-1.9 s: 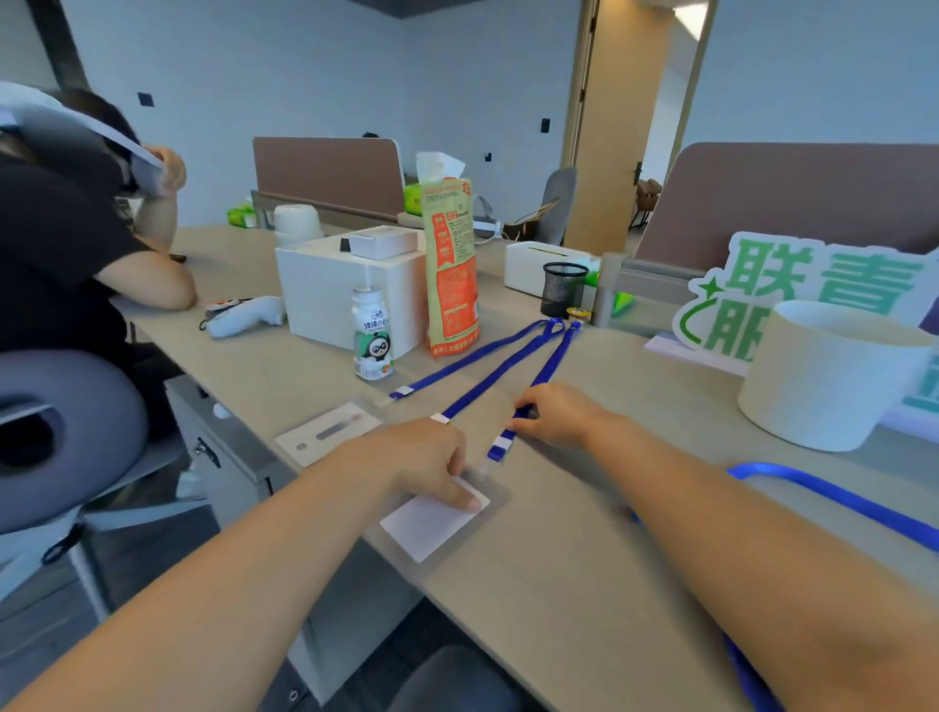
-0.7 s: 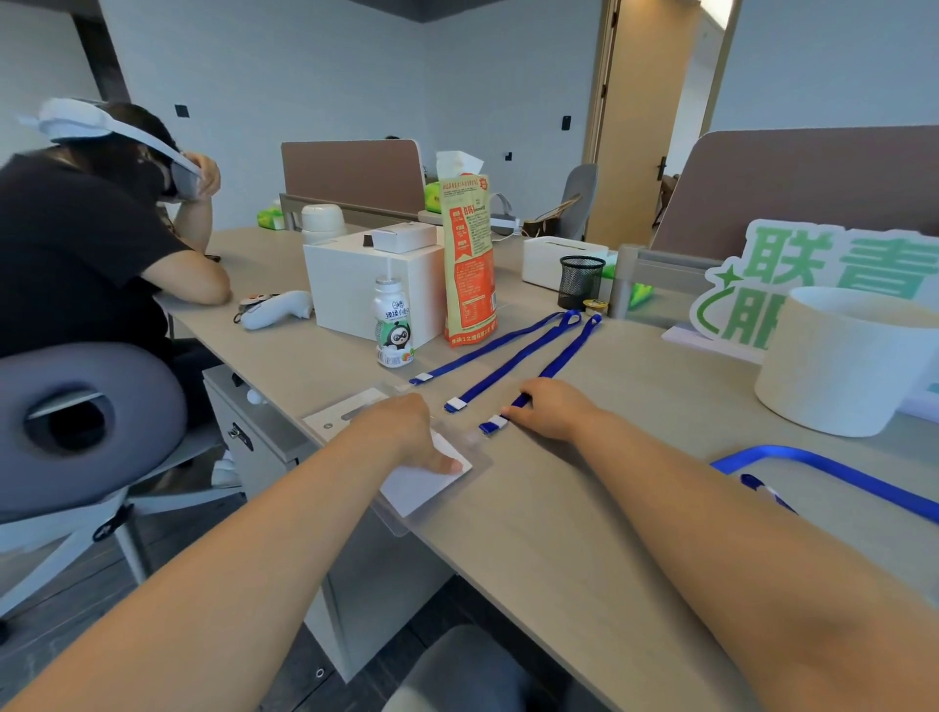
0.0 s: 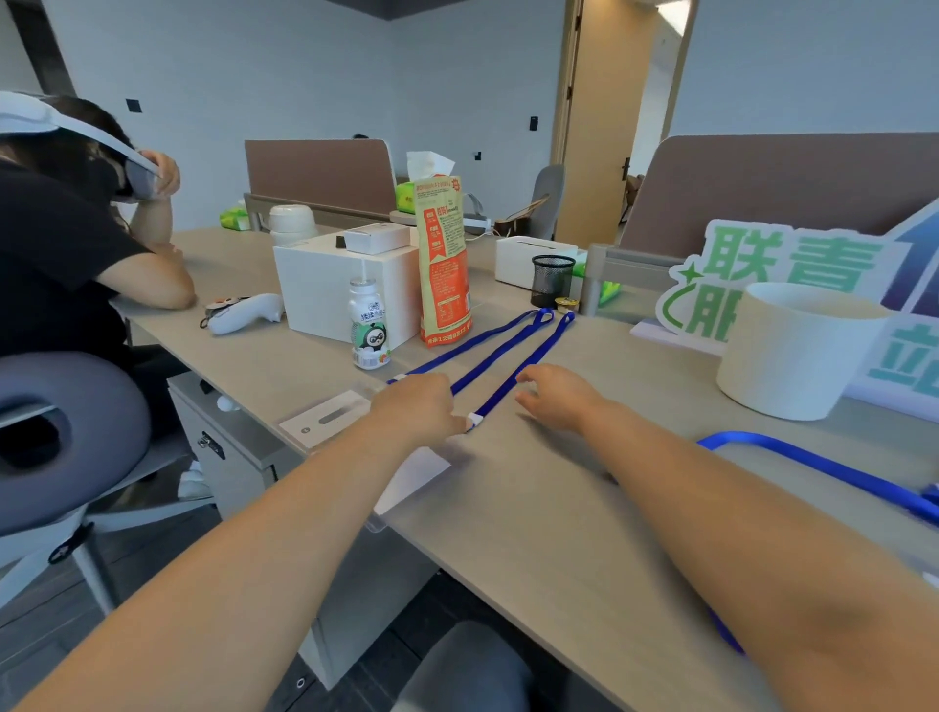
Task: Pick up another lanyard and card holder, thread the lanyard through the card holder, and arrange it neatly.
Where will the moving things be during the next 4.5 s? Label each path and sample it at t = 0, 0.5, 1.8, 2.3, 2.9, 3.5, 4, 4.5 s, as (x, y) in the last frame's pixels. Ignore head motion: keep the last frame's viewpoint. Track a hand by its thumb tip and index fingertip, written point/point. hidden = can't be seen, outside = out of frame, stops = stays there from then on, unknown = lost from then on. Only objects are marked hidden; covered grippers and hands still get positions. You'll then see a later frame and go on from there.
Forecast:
blue lanyard with metal clip: (725, 631) (725, 631) (835, 623) (885, 605) outside (923, 581) (924, 560) (935, 553)
clear card holder with white card: hidden hidden outside outside outside (922, 605) (887, 581) outside
left hand: (471, 416)/(446, 405) (650, 457)/(647, 443) (850, 553)/(860, 534) (876, 511)/(875, 507) (896, 497)/(936, 485) (891, 500)/outside (830, 449)/(849, 450) (873, 483)/(909, 483)
right hand: (517, 390)/(517, 374) (727, 436)/(722, 439) (896, 575)/(886, 556) (899, 523)/(896, 516) (903, 509)/(932, 516) outside/(911, 484) (903, 506)/(869, 508) (934, 494)/(884, 487)

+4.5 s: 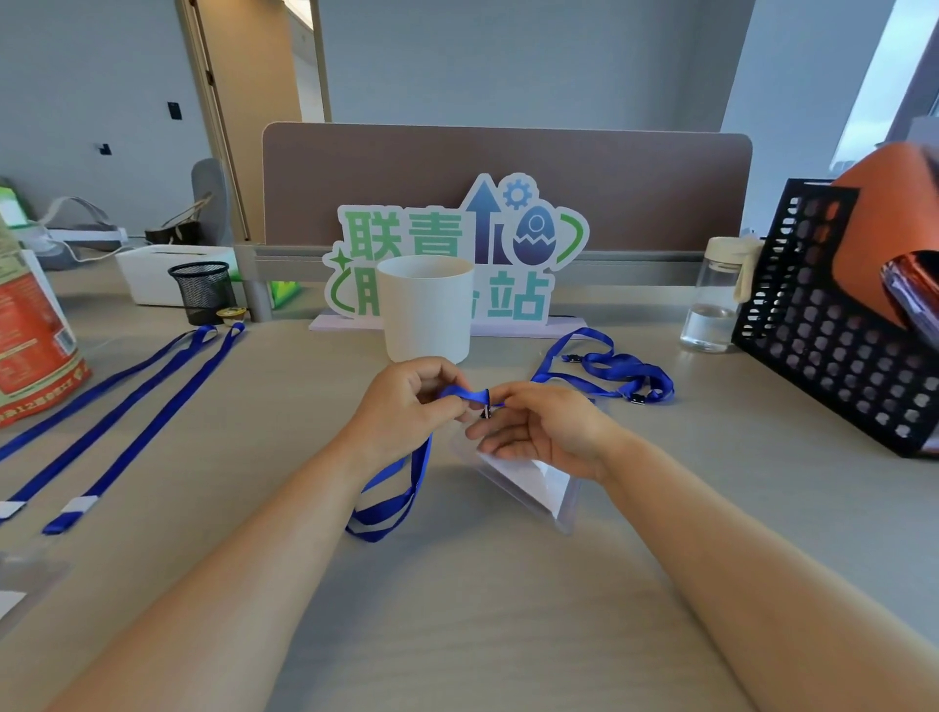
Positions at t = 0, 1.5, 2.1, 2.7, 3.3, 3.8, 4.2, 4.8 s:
blue lanyard with metal clip: (399, 477) (474, 510) (483, 510) (475, 515) stops
clear card holder with white card: (528, 477) (505, 418) (481, 383) (465, 383) (461, 389) (455, 393) (444, 390) (451, 396)
left hand: (461, 407)/(474, 398) (481, 396)/(486, 376) (463, 391)/(493, 359) (480, 397)/(480, 386) (480, 398)/(482, 388) (472, 399)/(481, 407) (470, 394)/(490, 409) (467, 397)/(476, 416)
right hand: (499, 397)/(472, 406) (508, 384)/(504, 363) (495, 379)/(488, 375) (494, 395)/(487, 392) (492, 403)/(473, 392) (487, 404)/(473, 397) stops

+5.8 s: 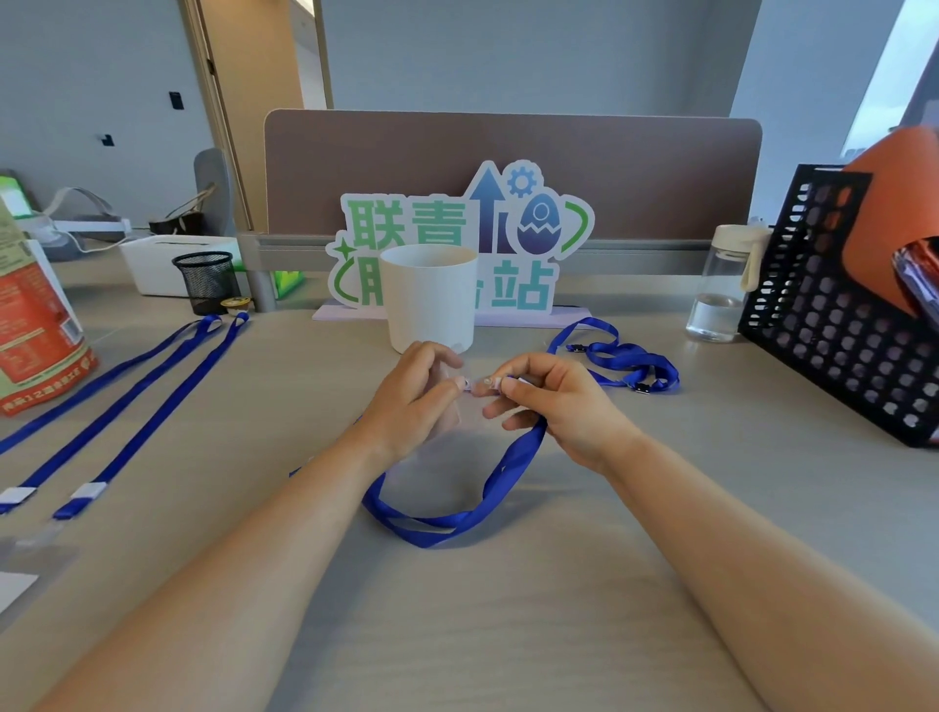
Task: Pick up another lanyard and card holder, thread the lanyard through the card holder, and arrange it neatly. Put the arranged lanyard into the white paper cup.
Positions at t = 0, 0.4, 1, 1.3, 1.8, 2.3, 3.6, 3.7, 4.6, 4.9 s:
blue lanyard with metal clip: (477, 505) (474, 462) (512, 405) (477, 386) (438, 390) (426, 345) hidden hidden hidden hidden
clear card holder with white card: (448, 407) (412, 460) (415, 467) (373, 433) (378, 400) (353, 386) (361, 331) (369, 334) (515, 380) (547, 389)
blue lanyard with white clasp: (638, 363) (638, 363) (638, 363) (638, 363) (638, 363) (638, 363) hidden hidden (603, 343) (634, 352)
left hand: (463, 377)/(467, 368) (461, 361)/(470, 395) (468, 409)/(473, 408) (450, 371)/(455, 360) (396, 296)/(410, 333) (364, 281)/(364, 331) (358, 275)/(352, 295) (366, 282)/(361, 294) (542, 342)/(535, 340) (573, 352)/(567, 351)
right hand: (498, 383)/(492, 388) (543, 338)/(530, 346) (567, 340)/(556, 341) (542, 361)/(525, 346) (422, 449)/(417, 413) (431, 355)/(428, 327) (429, 246)/(419, 251) (431, 243)/(421, 251) (616, 350)/(608, 351) (646, 383)/(637, 380)

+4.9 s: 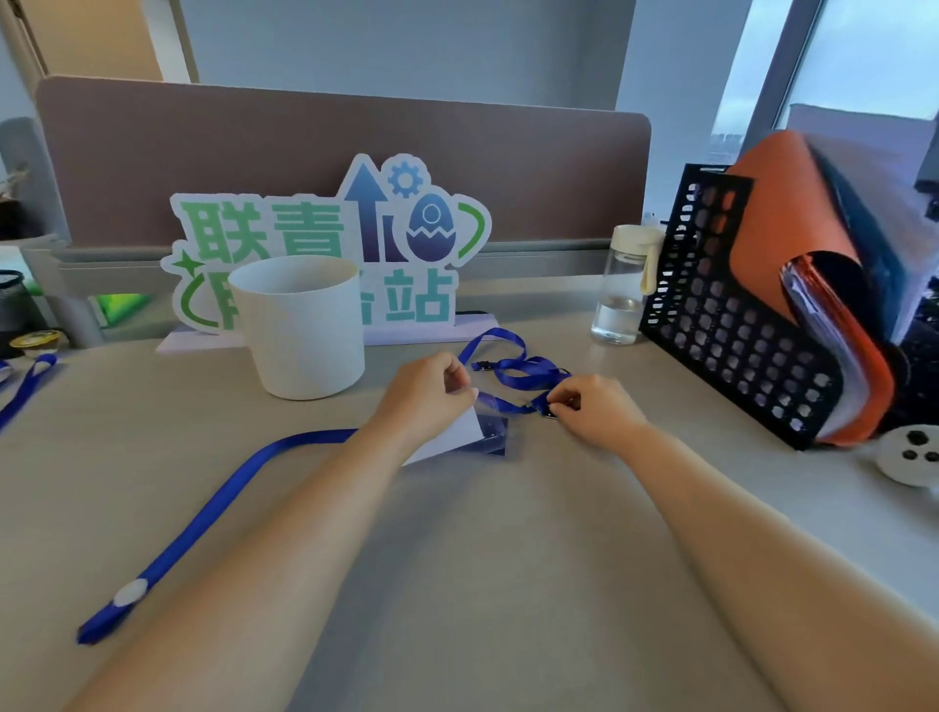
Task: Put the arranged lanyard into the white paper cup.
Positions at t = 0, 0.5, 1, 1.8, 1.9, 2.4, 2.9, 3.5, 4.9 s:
clear card holder with white card: (448, 433) (458, 432) (459, 420) (461, 424) (460, 424) (462, 425) (457, 431) (459, 418) (456, 409)
left hand: (474, 386)/(467, 387) (484, 394)/(474, 389) (498, 411)/(481, 386) (501, 420)/(478, 390) (500, 421)/(479, 390) (495, 422)/(479, 390) (497, 414)/(466, 397) (499, 412)/(478, 388) (505, 395)/(489, 401)
right hand: (555, 407)/(546, 402) (566, 394)/(550, 407) (538, 381)/(524, 383) (505, 409)/(500, 402) (504, 408)/(500, 405) (505, 411)/(499, 406) (509, 413)/(492, 409) (500, 417)/(495, 415) (503, 401)/(497, 402)

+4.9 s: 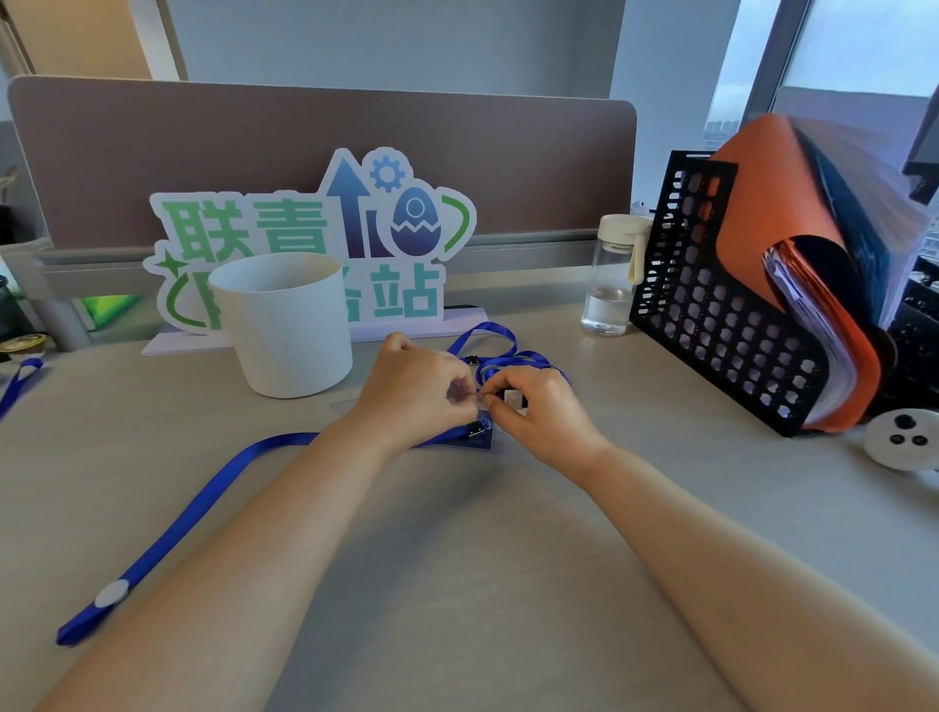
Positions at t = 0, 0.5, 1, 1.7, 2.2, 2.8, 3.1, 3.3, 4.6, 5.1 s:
clear card holder with white card: (437, 404) (347, 405) (152, 490) outside outside outside stops
blue lanyard with white clasp: (519, 363) (495, 362) (417, 417) (88, 563) (56, 546) (9, 575) (54, 531) (85, 502) (34, 468) (53, 461)
left hand: (488, 388)/(472, 394) (409, 357)/(416, 358) (272, 391)/(264, 405) outside outside outside outside outside outside outside
right hand: (487, 394)/(480, 396) (483, 361)/(488, 380) (320, 321)/(328, 350) outside outside outside outside outside (43, 457)/(71, 492) (122, 443)/(128, 459)

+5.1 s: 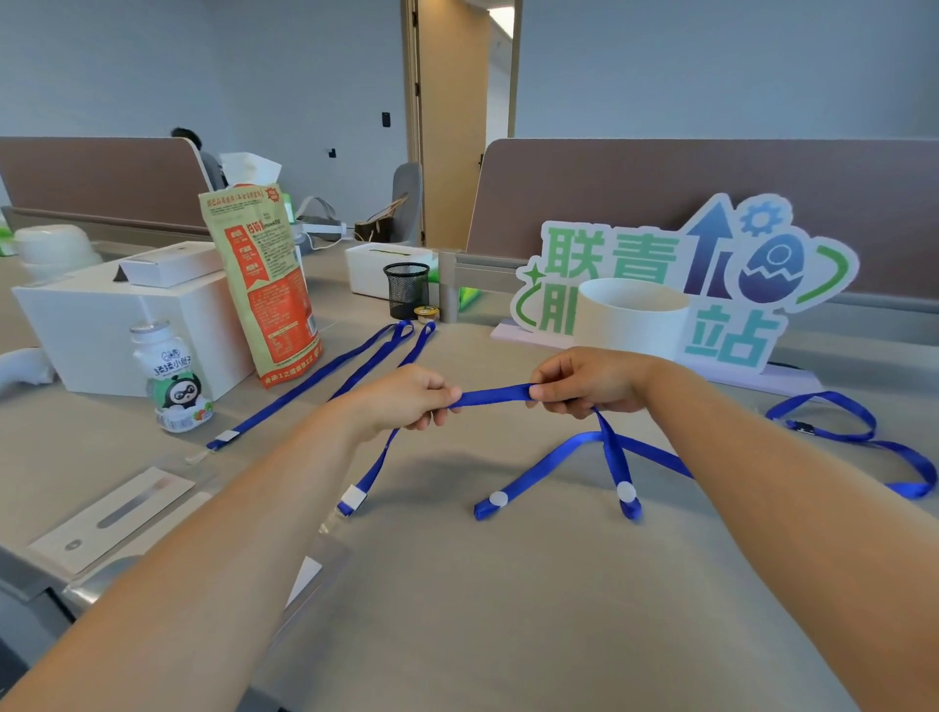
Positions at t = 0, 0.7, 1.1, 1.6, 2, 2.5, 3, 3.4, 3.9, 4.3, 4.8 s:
blue lanyard with white clasp: (494, 395) (494, 399) (475, 389) (439, 386) (407, 372) (391, 381) (403, 389) (421, 400) (419, 410) stops
left hand: (460, 389)/(460, 414) (468, 392)/(466, 404) (446, 376)/(447, 389) (407, 369)/(413, 387) (372, 374)/(378, 391) (365, 395)/(367, 409) (405, 400)/(397, 389) (419, 394)/(419, 387) (422, 415)/(428, 396) (420, 405)/(431, 380) (420, 412)/(424, 381)
right hand: (530, 397)/(534, 410) (572, 390)/(572, 404) (565, 394)/(578, 422) (537, 395)/(542, 409) (516, 364)/(521, 360) (480, 341)/(483, 335) (460, 328)/(462, 331) (461, 311)/(469, 314) (448, 330)/(455, 333) (450, 343)/(453, 343) (434, 350)/(448, 345)

